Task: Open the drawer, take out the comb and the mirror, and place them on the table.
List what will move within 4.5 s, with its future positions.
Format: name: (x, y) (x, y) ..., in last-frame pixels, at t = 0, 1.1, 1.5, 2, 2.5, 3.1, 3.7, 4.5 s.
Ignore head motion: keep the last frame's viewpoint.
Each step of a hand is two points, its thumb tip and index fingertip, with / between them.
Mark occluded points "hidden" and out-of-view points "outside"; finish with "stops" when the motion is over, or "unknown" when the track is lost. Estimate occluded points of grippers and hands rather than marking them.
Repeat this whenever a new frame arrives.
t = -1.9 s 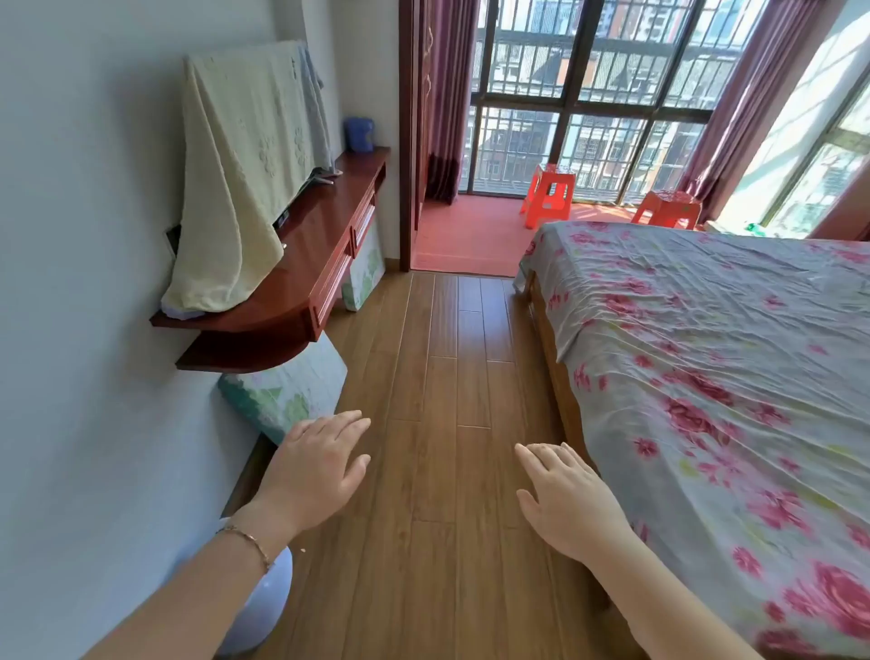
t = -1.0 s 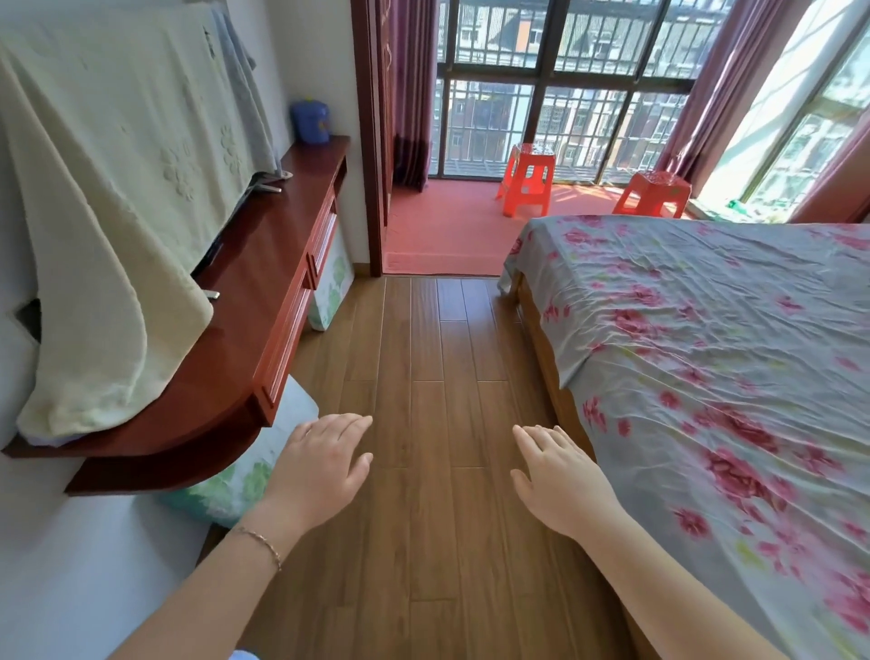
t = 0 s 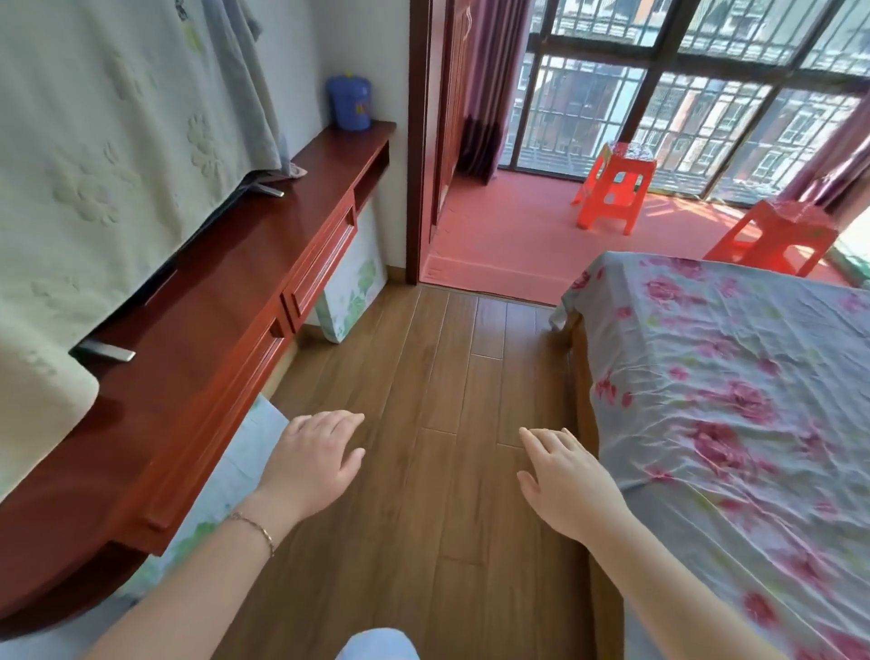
red-fronted wooden drawer: (217, 429) (217, 429) (217, 429) (217, 429) (237, 428) (262, 434) (284, 444) (287, 416)
left hand: (359, 447)/(360, 418) (242, 381)/(220, 368) (230, 397)/(208, 400) (224, 479)/(229, 473) (221, 483)/(222, 474) (275, 493)/(274, 474) (312, 498)/(307, 482) (274, 373)/(278, 378)
right hand: (516, 457)/(517, 413) (316, 314)/(288, 300) (276, 333)/(256, 339) (281, 367)/(274, 366) (295, 372)/(282, 367) (339, 379)/(325, 375) (364, 385)/(354, 380) (303, 348)/(291, 357)

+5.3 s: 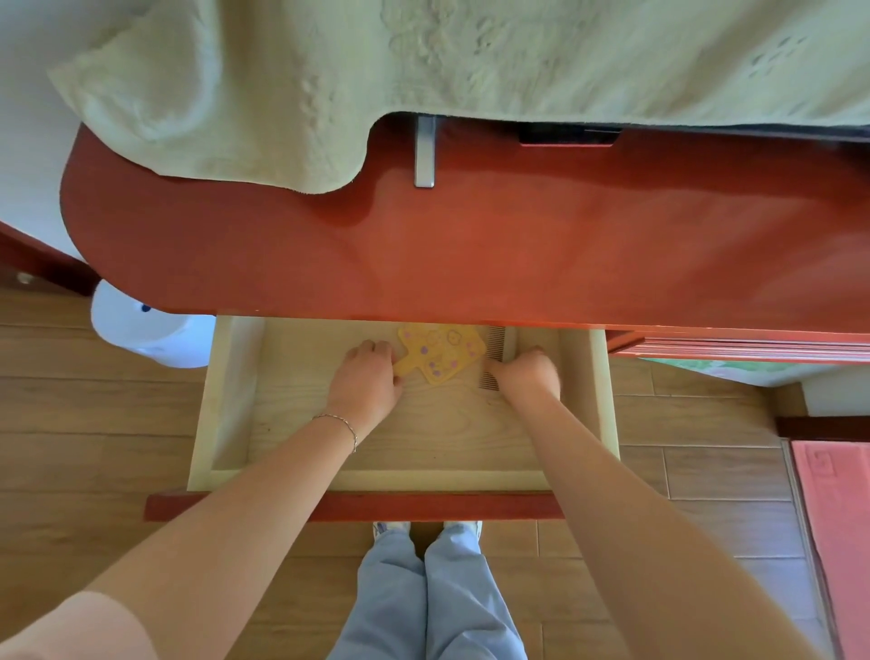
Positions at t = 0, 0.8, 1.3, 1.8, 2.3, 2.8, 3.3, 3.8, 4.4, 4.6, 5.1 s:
red-fronted wooden drawer: (405, 429) (405, 429) (405, 429) (405, 429) (405, 429) (405, 429) (405, 429) (405, 422) (405, 418) (407, 410) (407, 375)
yellow hand mirror: (434, 354) (440, 373) (504, 403) (513, 231) (490, 199) (493, 205) stops
cream comb: (499, 354) (500, 374) (586, 386) (597, 259) (571, 227) (554, 230) (560, 226) stops
left hand: (396, 371)/(387, 355) (414, 401)/(425, 396) (432, 426)/(452, 419) (486, 294)/(491, 282) (489, 248)/(485, 243) (489, 249)/(476, 231) (479, 285)/(476, 258) (437, 492)/(430, 394) (407, 522)/(421, 409) (406, 513)/(423, 398) (402, 427)/(404, 323)
right hand: (487, 358)/(517, 363) (513, 384)/(510, 385) (612, 401)/(597, 394) (619, 275)/(603, 272) (590, 234)/(584, 233) (586, 234)/(570, 189) (529, 313)/(519, 271) (449, 489)/(457, 398) (470, 531)/(471, 425) (473, 519)/(474, 410) (478, 432)/(481, 330)

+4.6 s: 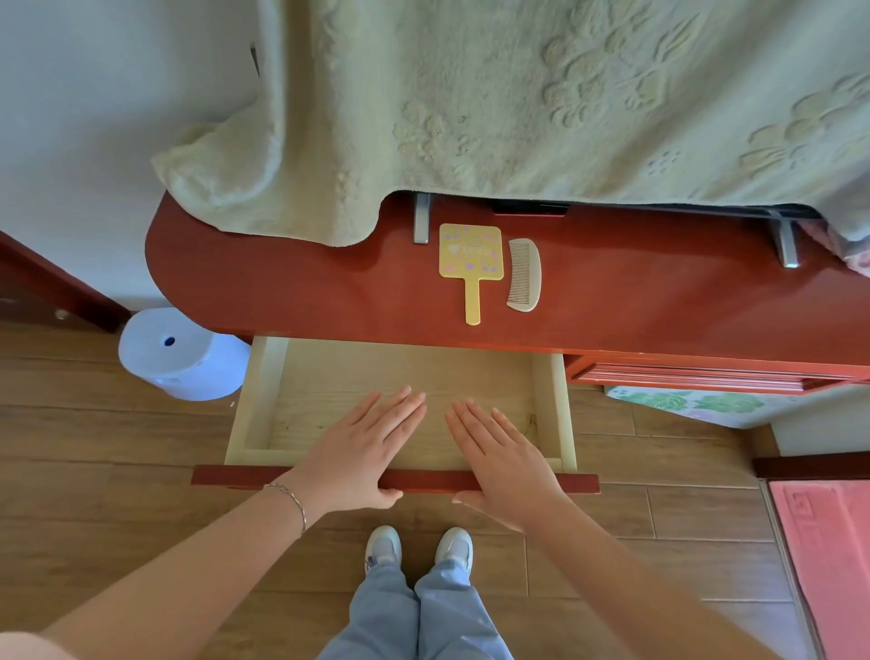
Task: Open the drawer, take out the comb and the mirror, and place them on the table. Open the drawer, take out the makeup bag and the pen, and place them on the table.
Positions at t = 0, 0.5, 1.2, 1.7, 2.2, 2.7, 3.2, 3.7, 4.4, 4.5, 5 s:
red-fronted wooden drawer: (402, 422) (403, 392) (404, 365) (432, 365) stops
left hand: (399, 500)/(415, 405) (398, 430)/(402, 345) (398, 349)/(406, 302) (439, 359)/(445, 315) (615, 435)/(624, 406) (717, 485)/(715, 453) (730, 415)/(715, 383) (693, 355)/(691, 320) (683, 391)/(687, 377) (648, 405)/(648, 390) (599, 380)/(619, 373)
right hand: (454, 508)/(456, 416) (460, 436)/(463, 352) (463, 353)/(455, 303) (481, 361)/(488, 314) (694, 525)/(738, 480) (817, 622)/(864, 583) (833, 508)/(865, 461) (804, 386)/(808, 338) (806, 396)/(790, 384) (775, 412)/(759, 403) (731, 403)/(731, 388)

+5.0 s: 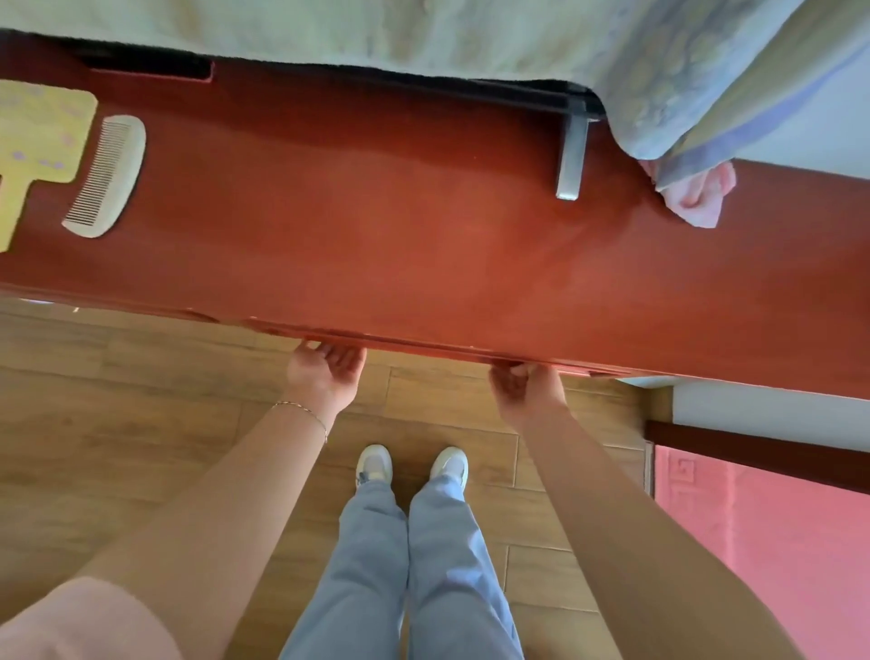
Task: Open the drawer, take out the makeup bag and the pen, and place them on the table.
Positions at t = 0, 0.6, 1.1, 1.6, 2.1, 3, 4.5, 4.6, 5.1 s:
red-fronted wooden drawer: (435, 352) (430, 386) (425, 428) (416, 447) stops
cream makeup bag: hidden (492, 379) (492, 379) (492, 379) (492, 379) (487, 403) (291, 159) (291, 159) (280, 155)
left hand: (319, 338)/(347, 331) (304, 414)/(328, 406) (303, 461)/(321, 452) (318, 497)/(342, 494) (488, 465)/(511, 486) (405, 379)/(420, 371) (173, 127)/(184, 119) (174, 129)/(187, 121) (340, 313)/(360, 294)
right hand: (508, 379)/(509, 362) (501, 440)/(508, 429) (497, 497)/(503, 485) (500, 527)/(498, 520) (547, 492)/(522, 478) (559, 413)/(562, 418) (382, 157)/(387, 166) (388, 163)/(388, 161) (426, 316)/(407, 324)

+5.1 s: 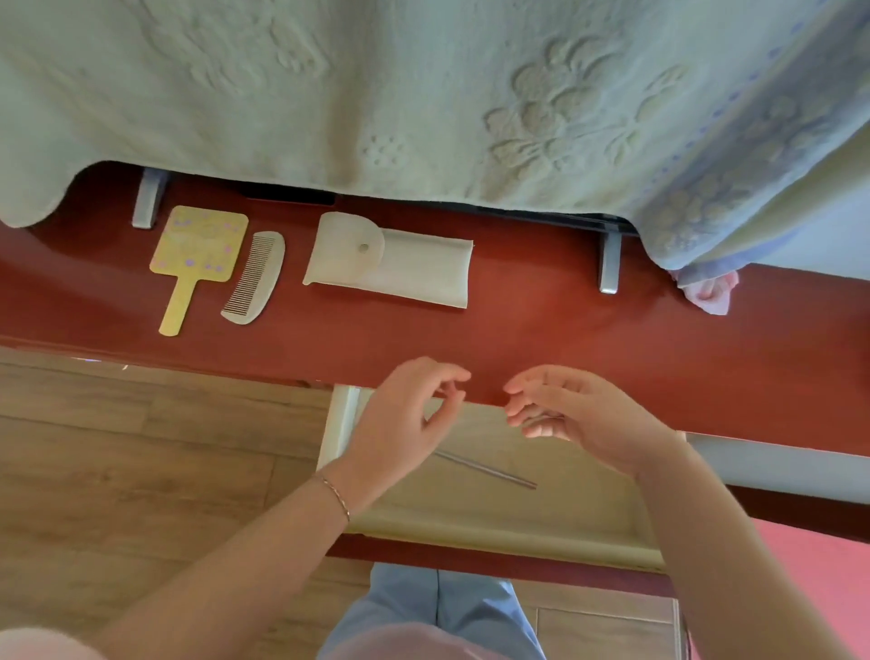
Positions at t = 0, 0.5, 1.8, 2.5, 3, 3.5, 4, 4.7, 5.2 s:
thin pale pink cosmetic pencil: (484, 468) (493, 472) (472, 514) (437, 444) (409, 331) (393, 350) (396, 350) (376, 340) (376, 340)
dark pen: hidden hidden hidden (472, 455) (473, 314) (399, 318) stops
left hand: (458, 389)/(468, 373) (471, 461)/(487, 450) (462, 503)/(467, 498) (407, 443)/(411, 443) (378, 330)/(384, 326) (370, 353)/(379, 347) (369, 360)/(383, 345) (477, 609)/(480, 510) (473, 569)/(494, 488)
right hand: (521, 391)/(504, 397) (527, 406)/(531, 397) (405, 410)/(387, 375) (498, 458)/(465, 443) (501, 325)/(471, 296) (434, 326)/(403, 310) (445, 336)/(418, 312) (497, 617)/(501, 509) (500, 574)/(511, 478)

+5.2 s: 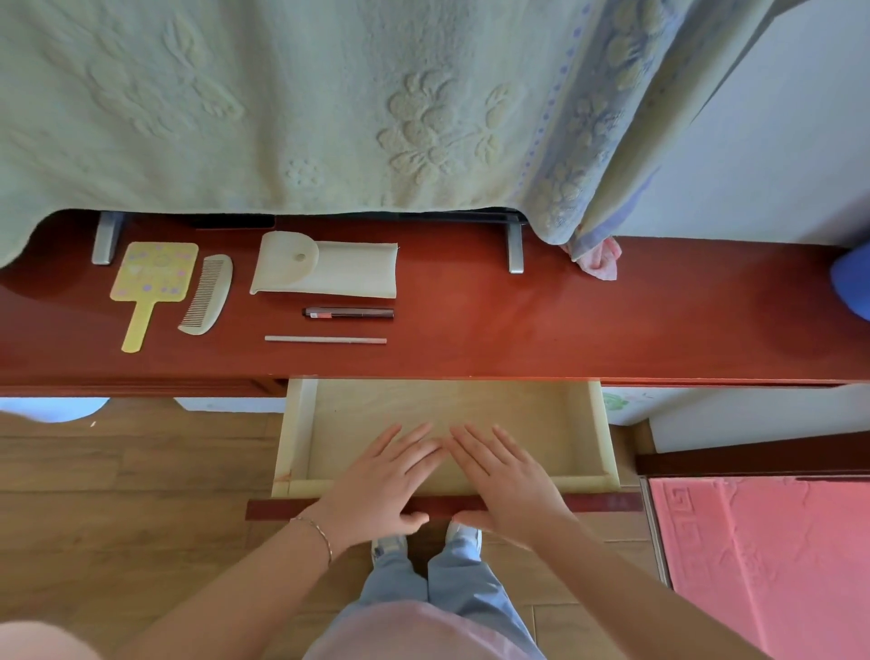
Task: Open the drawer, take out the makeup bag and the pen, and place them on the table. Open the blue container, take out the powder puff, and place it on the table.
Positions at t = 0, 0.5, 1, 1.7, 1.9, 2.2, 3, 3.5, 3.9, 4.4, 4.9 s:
red-fronted wooden drawer: (444, 452) (443, 412) (444, 392) (479, 396) (479, 396) hidden hidden hidden hidden hidden hidden
blue lid with yellow knob: hidden hidden hidden outside outside outside outside outside outside outside (789, 286)
left hand: (427, 524)/(439, 451) (422, 430)/(438, 385) (421, 381)/(435, 365) (494, 389)/(498, 350) (589, 407)/(595, 368) (704, 438)/(708, 399) outside outside outside outside (797, 279)/(792, 276)
right hand: (452, 525)/(453, 440) (452, 432)/(453, 366) (457, 383)/(451, 362) (594, 436)/(604, 396) (679, 492)/(707, 450) (793, 556)/(835, 521) outside outside outside outside outside

